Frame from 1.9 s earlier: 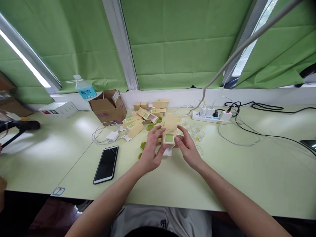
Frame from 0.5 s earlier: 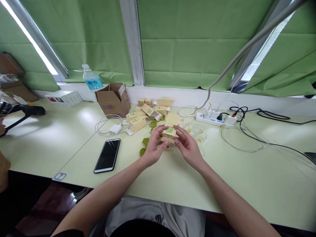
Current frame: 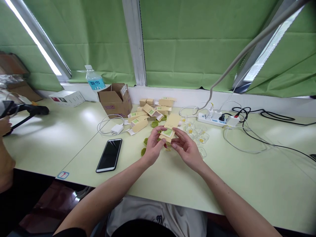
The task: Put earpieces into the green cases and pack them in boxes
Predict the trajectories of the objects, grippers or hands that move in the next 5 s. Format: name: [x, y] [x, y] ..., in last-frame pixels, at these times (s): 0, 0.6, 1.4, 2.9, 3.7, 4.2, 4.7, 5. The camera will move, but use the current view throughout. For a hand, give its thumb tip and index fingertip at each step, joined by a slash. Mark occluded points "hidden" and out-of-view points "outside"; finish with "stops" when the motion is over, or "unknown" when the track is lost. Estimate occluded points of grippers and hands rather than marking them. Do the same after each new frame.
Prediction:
small tan cardboard box: [168, 133] [171, 133] [172, 134] [142, 125] [142, 128] stops
green plastic case: [144, 152] [144, 152] [144, 152] [144, 152] [144, 152] [145, 153] [160, 132] [164, 132]
small yellow loop: hidden hidden hidden [168, 149] [168, 149] [168, 149] [168, 144] [174, 141]
left hand: [166, 138]/[166, 131] [171, 141]/[168, 129] [170, 141]/[168, 133] [146, 131]/[138, 122] [140, 136]/[133, 129] [146, 159]/[144, 150] [163, 138]/[161, 129] [164, 137]/[163, 129]
right hand: [172, 144]/[173, 129] [173, 142]/[174, 129] [174, 142]/[175, 131] [177, 140]/[176, 136] [176, 147]/[174, 151] [171, 150]/[171, 152] [172, 148]/[170, 151] [176, 143]/[174, 145]

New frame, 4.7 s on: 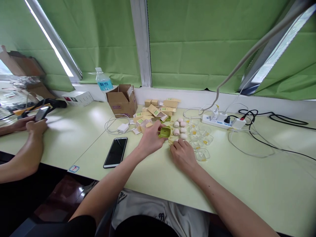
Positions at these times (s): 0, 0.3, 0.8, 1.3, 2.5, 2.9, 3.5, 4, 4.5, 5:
green plastic case: [165, 132] [168, 132] [174, 140] [175, 138] [179, 142] [179, 144] [179, 140] stops
small yellow loop: [171, 144] [178, 142] [182, 138] [183, 140] [180, 143] [180, 142] [179, 140] hidden hidden hidden
left hand: [167, 138]/[165, 130] [168, 137]/[167, 129] [176, 149]/[172, 136] [173, 142]/[177, 131] [176, 146]/[180, 136] [177, 149]/[182, 139] [175, 143]/[179, 135] [173, 141]/[177, 136] [172, 143]/[175, 136] [172, 143]/[173, 135]
right hand: [175, 149]/[173, 151] [180, 144]/[177, 145] [186, 140]/[181, 139] [182, 142]/[181, 137] [183, 143]/[178, 142] [184, 143]/[179, 145] [180, 146]/[184, 133] [181, 145]/[176, 140] [180, 145]/[173, 141] [178, 145]/[171, 143]

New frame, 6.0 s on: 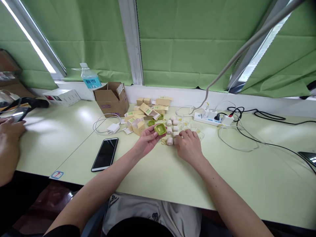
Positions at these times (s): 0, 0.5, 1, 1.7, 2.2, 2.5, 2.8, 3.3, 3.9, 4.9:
green plastic case: [160, 130] [161, 130] [165, 134] [169, 137] [170, 138] [170, 138] [170, 137] [169, 137] [160, 130] [163, 132]
pale pink egg-shaped earpiece: [176, 140] [177, 140] [177, 132] [175, 137] [175, 138] [175, 137] [175, 137] [173, 136] [165, 129] [168, 132]
clear plastic cover: [196, 151] [196, 151] [196, 151] [196, 151] [196, 151] [196, 151] [196, 151] [196, 151] [196, 151] [175, 134]
small yellow loop: hidden hidden [160, 133] [162, 136] [163, 138] [164, 139] [164, 139] [163, 137] hidden [158, 132]
left hand: [159, 133]/[161, 125] [159, 134]/[161, 125] [164, 137]/[165, 128] [169, 140]/[171, 131] [171, 144]/[171, 133] [173, 144]/[170, 132] [173, 144]/[170, 132] [171, 142]/[169, 131] [162, 132]/[160, 125] [164, 135]/[164, 125]
right hand: [178, 143]/[178, 141] [180, 141]/[179, 140] [176, 134]/[178, 130] [172, 137]/[172, 135] [172, 137]/[173, 135] [172, 137]/[172, 133] [172, 136]/[172, 132] [171, 136]/[171, 132] [191, 139]/[190, 133] [173, 136]/[172, 127]

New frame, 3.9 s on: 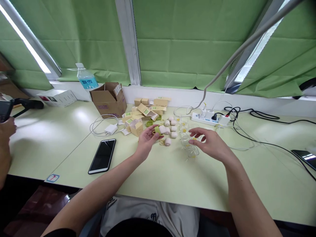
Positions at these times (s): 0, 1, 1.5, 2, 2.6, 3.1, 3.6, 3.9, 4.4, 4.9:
small tan cardboard box: [137, 128] [137, 128] [137, 128] [137, 128] [137, 128] [138, 128] [146, 128] [161, 147] [163, 150] [164, 150]
green plastic case: [158, 130] [161, 132] [166, 136] [167, 137] [173, 134] [176, 133] [183, 131] [174, 138] [168, 141] [166, 146]
pale pink egg-shaped earpiece: [163, 130] [166, 132] [170, 136] hidden hidden hidden hidden hidden hidden hidden
clear plastic cover: [193, 152] [173, 135] [172, 137] [171, 137] [167, 131] [173, 138] [175, 131] [167, 140] [166, 146] hidden
small yellow loop: hidden [156, 133] [159, 138] [162, 143] [169, 135] [175, 128] [187, 126] [178, 132] [171, 137] [166, 146]
left hand: [159, 132]/[158, 125] [162, 136]/[162, 126] [166, 140]/[167, 129] [170, 146]/[168, 127] [152, 129]/[148, 117] [135, 123]/[134, 119] [139, 127]/[143, 128] [158, 143]/[162, 138] [158, 142]/[158, 141] [157, 140]/[163, 137]
right hand: [189, 140]/[188, 133] [171, 137]/[169, 127] [170, 139]/[169, 130] [170, 138]/[168, 130] [176, 137]/[173, 128] [176, 139]/[176, 129] [180, 137]/[182, 126] [171, 145]/[173, 134] [168, 148]/[168, 137] [170, 152]/[165, 139]

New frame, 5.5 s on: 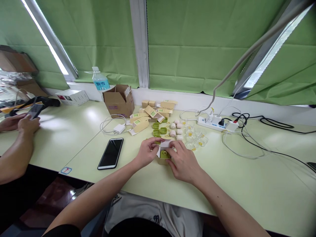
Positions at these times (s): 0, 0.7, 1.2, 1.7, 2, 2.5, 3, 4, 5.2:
small tan cardboard box: [165, 154] [166, 153] [166, 156] [166, 155] [166, 156] [166, 156] [163, 114] [160, 101] [157, 104]
left hand: [160, 147]/[164, 142] [164, 151]/[164, 144] [164, 153]/[162, 154] [163, 156]/[161, 158] [163, 158]/[162, 162] [156, 160]/[175, 150] [161, 119]/[162, 107] [159, 105]/[161, 100] [159, 107]/[160, 102]
right hand: [169, 159]/[166, 152] [172, 151]/[170, 144] [170, 155]/[169, 154] [173, 157]/[171, 159] [173, 159]/[170, 162] [174, 158]/[174, 159] [182, 155]/[180, 153] [182, 159]/[178, 153] [179, 162]/[173, 154]

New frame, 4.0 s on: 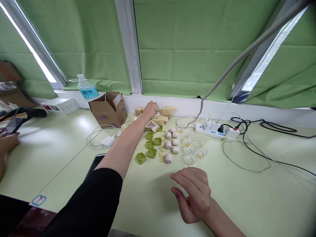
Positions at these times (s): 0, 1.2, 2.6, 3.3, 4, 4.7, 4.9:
small tan cardboard box: [154, 108] [151, 111] [151, 115] stops
green plastic case: [141, 158] [141, 158] [141, 159] [157, 151] [162, 163] [163, 168] [163, 168]
small yellow loop: [161, 161] [161, 161] [162, 160] [172, 154] [167, 162] [167, 166] hidden
left hand: [154, 112]/[156, 107] [154, 114]/[154, 109] [146, 162]/[138, 151] [158, 155]/[160, 145] [165, 165]/[164, 153] [169, 171]/[169, 157] [170, 173]/[169, 159]
right hand: [177, 187]/[171, 181] [173, 190]/[165, 180] [166, 162]/[165, 164] [175, 156]/[173, 156] [171, 163]/[167, 162] [170, 164]/[167, 164] [170, 165]/[167, 166]

